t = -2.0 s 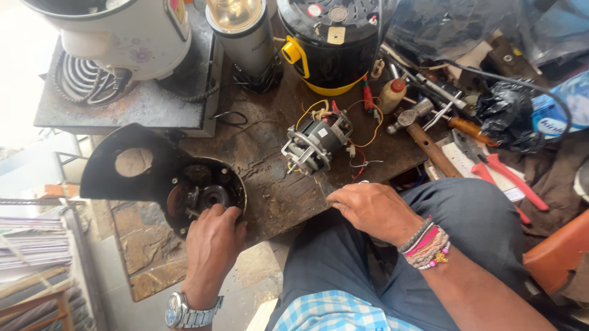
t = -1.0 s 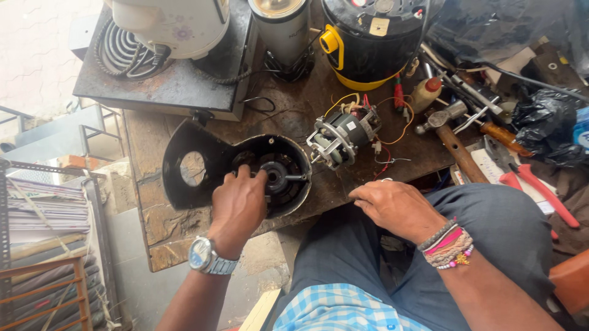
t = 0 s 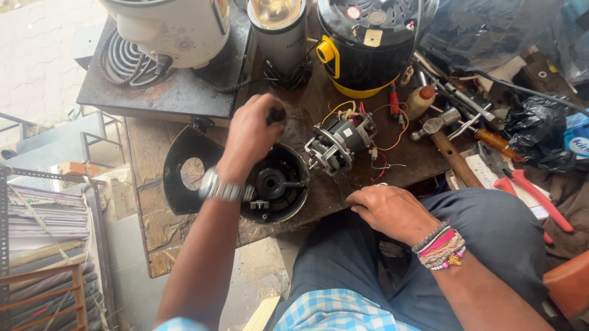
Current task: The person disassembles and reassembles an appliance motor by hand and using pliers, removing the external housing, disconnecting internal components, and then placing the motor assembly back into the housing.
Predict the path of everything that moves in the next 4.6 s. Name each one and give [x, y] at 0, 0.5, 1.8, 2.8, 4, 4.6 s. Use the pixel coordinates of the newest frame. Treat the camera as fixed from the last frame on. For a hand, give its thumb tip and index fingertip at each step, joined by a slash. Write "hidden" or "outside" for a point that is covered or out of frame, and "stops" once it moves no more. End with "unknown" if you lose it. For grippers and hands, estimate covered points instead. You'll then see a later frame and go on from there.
black plastic motor housing: [248, 179] [248, 179] [250, 187] [241, 184] [253, 156] [220, 142]
small black cap: [275, 115] [304, 113] stops
small switch with round silver top: [260, 205] [260, 205] [260, 205] [258, 216] [303, 140] [303, 140]
left hand: [281, 126]/[280, 106] [234, 130]/[237, 117] [263, 161]/[257, 158] [248, 205]/[250, 202] [232, 208]/[228, 177] [222, 175]/[186, 149]
right hand: [356, 211]/[352, 202] [346, 211]/[339, 199] [311, 224]/[299, 208] [311, 222]/[304, 210] [292, 223]/[292, 202] [304, 233]/[299, 201]

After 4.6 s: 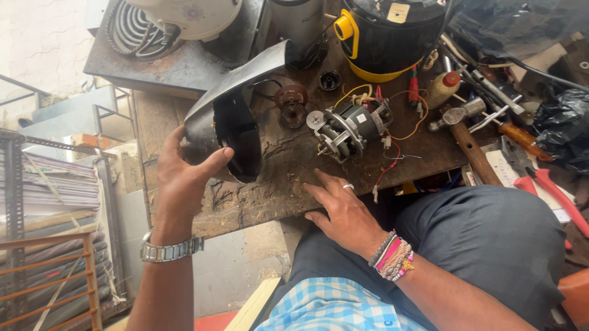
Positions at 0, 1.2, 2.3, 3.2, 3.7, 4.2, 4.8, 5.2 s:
black plastic motor housing: [230, 115] [230, 112] [240, 137] [180, 100] [321, 85] [356, 79] stops
left hand: [230, 150]/[195, 121] [231, 173]/[165, 120] [236, 186]/[183, 144] [197, 169]/[210, 143] [290, 176]/[274, 145] [294, 176]/[295, 170] [260, 164]/[248, 145] [262, 159]/[263, 151]
right hand: [310, 218]/[308, 184] [315, 216]/[310, 192] [318, 217]/[313, 194] [316, 198]/[315, 162] [388, 158]/[364, 131] [403, 142]/[375, 129] stops

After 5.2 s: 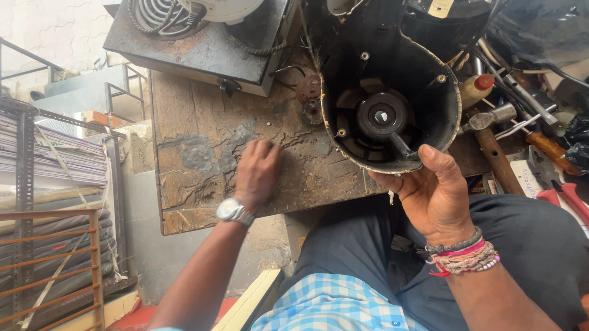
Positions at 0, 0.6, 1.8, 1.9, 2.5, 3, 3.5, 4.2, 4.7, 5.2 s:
black plastic motor housing: [382, 81] [422, 73] [416, 76] [417, 73] [415, 76] [406, 62] [319, 95] [308, 117] [289, 124] [283, 147]
round metal plate with holes: [313, 111] [310, 113] [224, 164] stops
small switch with round silver top: [336, 118] [336, 118] [336, 118] [336, 118] [336, 118] [266, 137] [260, 141] [253, 145] stops
left hand: [276, 152]/[277, 143] [315, 123]/[295, 85] [304, 116]/[304, 110] [298, 123]/[294, 119] [317, 130]/[329, 103] [274, 139]/[270, 113] [293, 107]/[291, 117] [269, 183]/[272, 182] [282, 160]/[277, 147] [263, 141]/[260, 131]
right hand: [426, 148]/[396, 131] [462, 134]/[434, 121] [460, 139]/[435, 122] [458, 138]/[428, 120] [456, 140]/[429, 121] [448, 141]/[421, 117] [361, 178]/[391, 119] [349, 187]/[393, 125] [361, 175]/[351, 150] [344, 197]/[345, 177]

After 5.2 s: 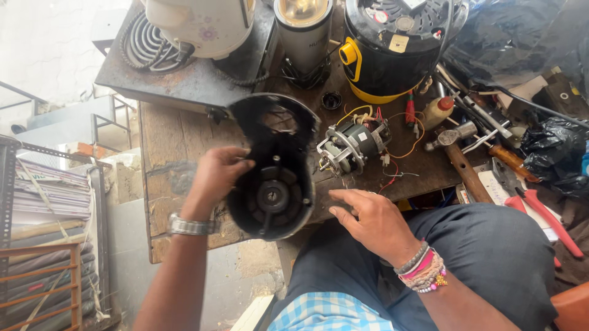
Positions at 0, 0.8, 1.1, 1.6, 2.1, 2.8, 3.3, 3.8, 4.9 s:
black plastic motor housing: [272, 167] [291, 168] [291, 168] [291, 168] [291, 168] [288, 164] [288, 166] [282, 169] [328, 150]
electric motor with wires: [354, 144] [354, 144] [354, 144] [354, 144] [354, 144] [354, 144] [362, 133] [359, 135] [381, 126]
round metal plate with holes: [215, 186] [216, 185] [254, 180] [285, 191] [289, 191] [283, 191] stops
left hand: [252, 162]/[249, 153] [216, 187]/[211, 188] [244, 181]/[244, 177] [283, 210]/[278, 184] [290, 208]/[281, 188] [266, 170]/[242, 146] [247, 177]/[241, 173] [248, 176]/[245, 170] [326, 186]/[315, 169]
right hand: [333, 212]/[333, 193] [337, 215]/[336, 198] [338, 215]/[336, 199] [339, 217]/[337, 199] [338, 218]/[336, 201] [367, 169]/[363, 168] [365, 119]/[358, 141] [361, 124]/[361, 135] [372, 159]/[396, 113]

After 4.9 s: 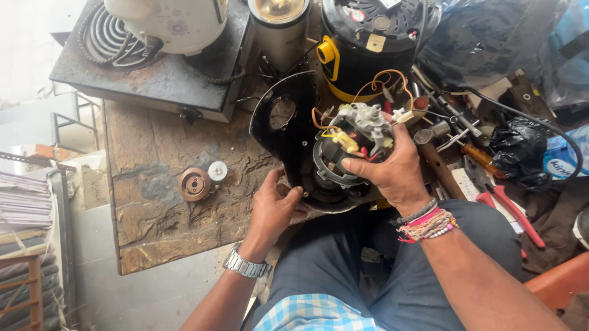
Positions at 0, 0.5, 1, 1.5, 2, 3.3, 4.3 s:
electric motor with wires: [354, 143] [335, 163] [332, 161] [357, 146] [406, 126] [417, 118] [431, 113]
round metal plate with holes: [256, 195] [256, 195] [256, 195] [256, 195] [256, 195] [325, 165] [324, 164]
left hand: [300, 188]/[288, 171] [298, 187]/[291, 168] [298, 187]/[290, 166] [296, 188]/[286, 168] [311, 206]/[304, 224] [325, 186]/[314, 162] [332, 184]/[314, 153]
right hand: [345, 162]/[368, 116] [338, 194]/[338, 130] [327, 186]/[338, 127] [347, 174]/[368, 118] [438, 120]/[423, 111] [465, 116]/[423, 104] [480, 115]/[433, 102]

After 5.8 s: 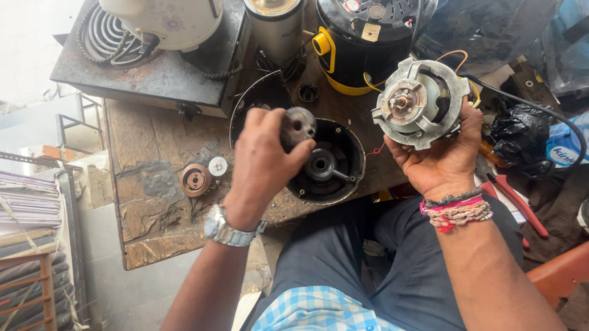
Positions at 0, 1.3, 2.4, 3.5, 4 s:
black plastic motor housing: [308, 147] [308, 147] [308, 147] [308, 147] [296, 141]
electric motor with wires: [421, 103] [417, 104] [414, 105] [404, 112] [365, 129]
round metal plate with holes: [298, 127] [283, 165] [321, 166] [321, 164] [317, 167]
left hand: [308, 146]/[285, 117] [277, 160]/[272, 156] [309, 179]/[328, 142] [326, 165]/[324, 136] [311, 131]/[307, 118]
right hand: [470, 100]/[427, 90] [468, 100]/[424, 89] [464, 100]/[423, 89] [442, 102]/[413, 93] [368, 129]/[386, 105]

